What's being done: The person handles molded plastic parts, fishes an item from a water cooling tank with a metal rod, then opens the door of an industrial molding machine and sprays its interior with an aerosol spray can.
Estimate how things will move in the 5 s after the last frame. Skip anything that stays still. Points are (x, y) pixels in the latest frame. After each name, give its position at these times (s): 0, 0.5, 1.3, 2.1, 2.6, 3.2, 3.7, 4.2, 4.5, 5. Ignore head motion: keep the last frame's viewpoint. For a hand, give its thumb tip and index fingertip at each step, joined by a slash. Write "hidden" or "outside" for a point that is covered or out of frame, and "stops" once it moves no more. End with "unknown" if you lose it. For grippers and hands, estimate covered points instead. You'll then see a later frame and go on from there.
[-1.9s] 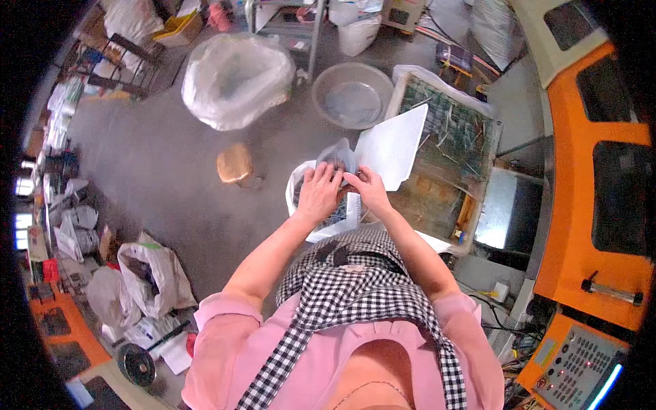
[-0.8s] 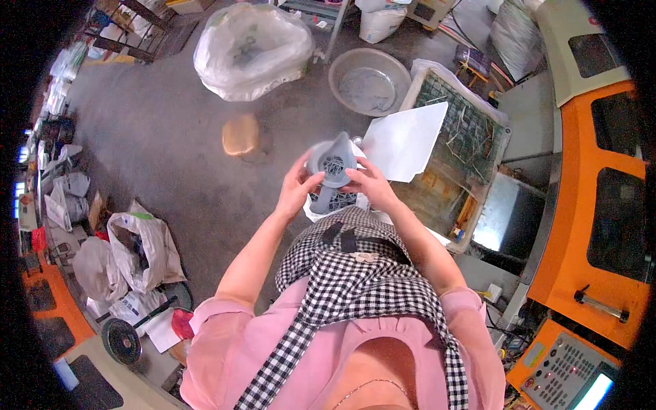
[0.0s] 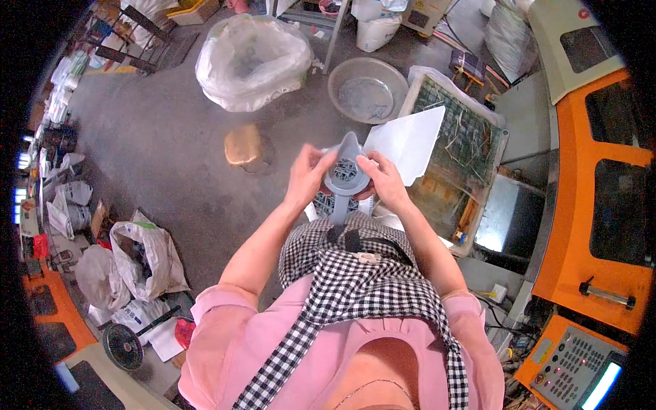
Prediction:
gray plastic jug top with handle: (346, 170) (351, 167) (356, 151) (352, 144) (355, 155) (360, 161) (360, 154) (363, 152) (364, 153) (371, 180)
left hand: (334, 154)/(326, 159) (331, 149)/(335, 151) (349, 161)/(340, 135) (341, 158)/(339, 131) (342, 165)/(339, 134) (351, 166)/(346, 148) (340, 148)/(351, 144) (348, 151)/(353, 141) (350, 150)/(354, 141) (392, 183)/(393, 151)
right hand: (361, 159)/(359, 162) (369, 154)/(367, 154) (385, 140)/(373, 147) (375, 162)/(380, 134) (390, 152)/(381, 133) (377, 159)/(384, 138) (357, 176)/(369, 137) (360, 178)/(369, 142) (369, 186)/(370, 161) (415, 194)/(416, 172)

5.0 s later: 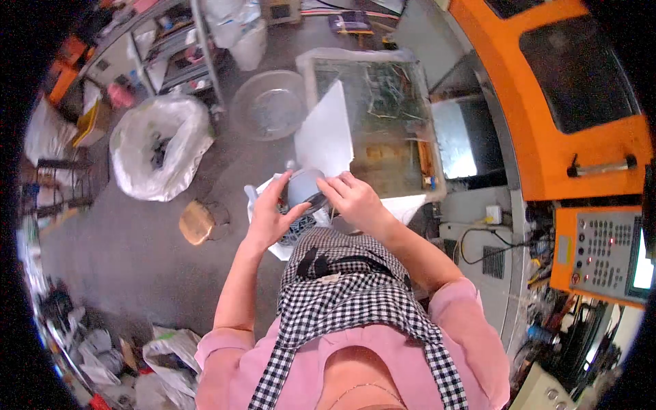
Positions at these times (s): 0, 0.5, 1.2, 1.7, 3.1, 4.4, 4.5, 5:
gray plastic jug top with handle: (305, 191) (381, 178) (370, 141) (379, 132) (379, 132) (392, 130) stops
long metal rod: hidden (335, 148) (335, 148) (334, 149) (404, 184) (404, 173) stops
left hand: (306, 205)/(290, 173) (333, 198)/(329, 183) (331, 209)/(328, 203) (328, 206)/(325, 201) (352, 204)/(350, 198) stops
right hand: (334, 200)/(321, 181) (391, 174)/(391, 176) (368, 139)/(375, 138) (332, 175)/(336, 178) (414, 225)/(416, 220) (412, 206)/(415, 201) (413, 210)/(415, 205) (412, 190)/(413, 187)

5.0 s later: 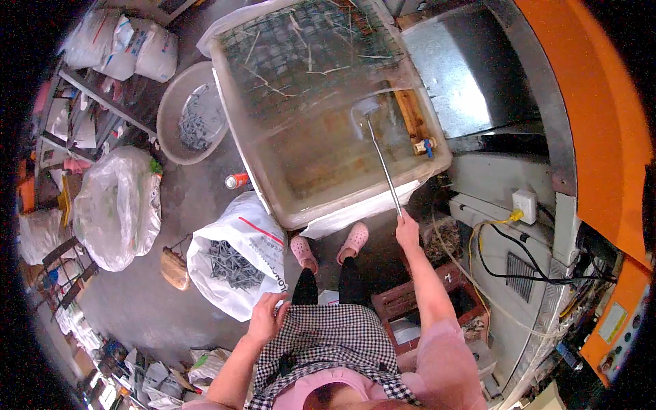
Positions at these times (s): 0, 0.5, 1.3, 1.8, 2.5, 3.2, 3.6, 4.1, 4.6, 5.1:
long metal rod: (386, 174) (379, 142) (377, 161) (357, 142) (350, 145) (367, 150) (363, 151) (354, 174) (289, 234) (262, 266)
left hand: (287, 305)/(285, 296) (288, 299)/(285, 291) (288, 299)/(287, 292) (289, 290)/(289, 283) (281, 286)/(280, 280) (274, 295)/(273, 290) (282, 299)/(280, 294) (285, 311)/(282, 304) (277, 347)/(278, 336) (220, 332)/(220, 324)
right hand: (400, 216)/(402, 208) (389, 174)/(392, 167) (387, 198)/(389, 191) (356, 154)/(359, 149) (348, 151)/(349, 146) (371, 173)/(374, 163) (368, 164)/(369, 158) (358, 201)/(357, 192) (275, 262)/(270, 262) (352, 296)/(357, 287)

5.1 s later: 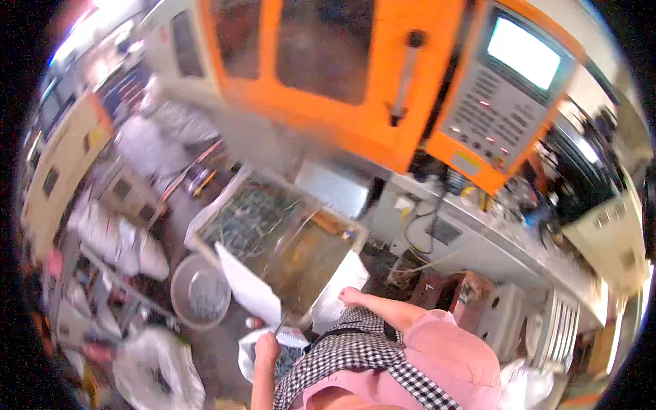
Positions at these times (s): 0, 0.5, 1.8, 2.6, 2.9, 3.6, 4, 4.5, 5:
left hand: (273, 342)/(272, 341) (293, 329)/(288, 329) (284, 328)/(280, 328) (279, 331)/(276, 331) (280, 330)/(276, 329) (275, 332)/(272, 330) (273, 331)/(270, 330) (274, 333)/(272, 331) (278, 339)/(276, 339)
right hand: (340, 302)/(341, 299) (400, 320)/(402, 319) (386, 319)/(388, 319) (388, 318)/(390, 318) (385, 319)/(387, 319) (386, 318)/(386, 319) (380, 318)/(381, 319) (387, 317)/(387, 318) (395, 327)/(396, 327)

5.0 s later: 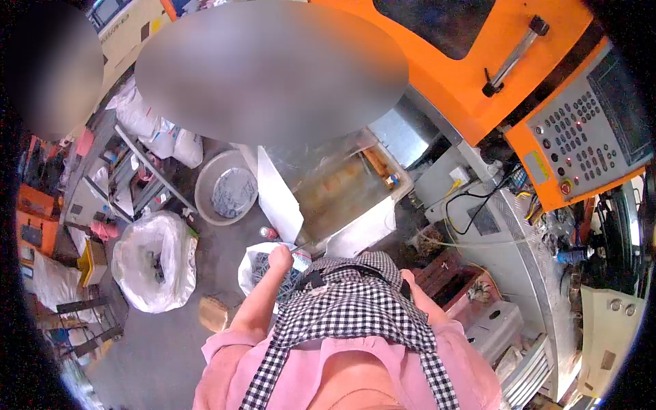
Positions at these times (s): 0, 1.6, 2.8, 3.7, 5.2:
gray plastic jug top with handle: hidden hidden (368, 169) (368, 169) (355, 187)
long metal rod: (305, 243) hidden (336, 193) (322, 238) (310, 237)
left hand: (286, 254)/(285, 254) (332, 251)/(330, 250) (355, 219)/(352, 225) (331, 252)/(326, 260) (325, 254)/(318, 255)
right hand: (399, 286)/(400, 286) (380, 251)/(381, 251) (548, 121)/(573, 118) (424, 190)/(424, 187) (358, 193)/(366, 194)

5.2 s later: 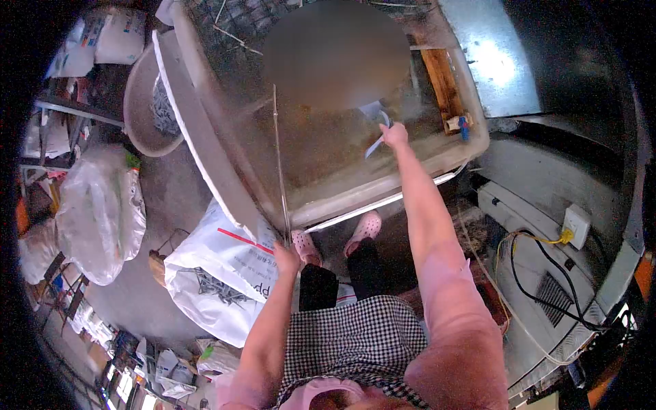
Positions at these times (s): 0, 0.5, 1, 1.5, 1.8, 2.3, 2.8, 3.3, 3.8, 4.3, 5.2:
gray plastic jug top with handle: (373, 114) (370, 100) (403, 104) (469, 222) (548, 361) (417, 236) (170, 389) hidden hidden hidden hidden
long metal rod: (281, 174) (281, 153) (286, 144) stops
left hand: (294, 244)/(282, 241) (312, 261)/(304, 255) (357, 254)/(326, 222) (463, 347)/(382, 269) outside outside/(300, 356) (182, 407)/(178, 398) outside/(200, 405) (188, 354)/(189, 354) (212, 342)/(203, 347) (324, 355)/(304, 356)
right hand: (377, 126)/(390, 128) (383, 132)/(393, 126) (446, 177)/(460, 156) (490, 278)/(522, 244) (471, 267)/(515, 227) (449, 321)/(476, 294) (388, 299)/(406, 266) (301, 331)/(291, 309) (427, 384)/(435, 381) (475, 370)/(487, 369) (572, 367)/(562, 376)

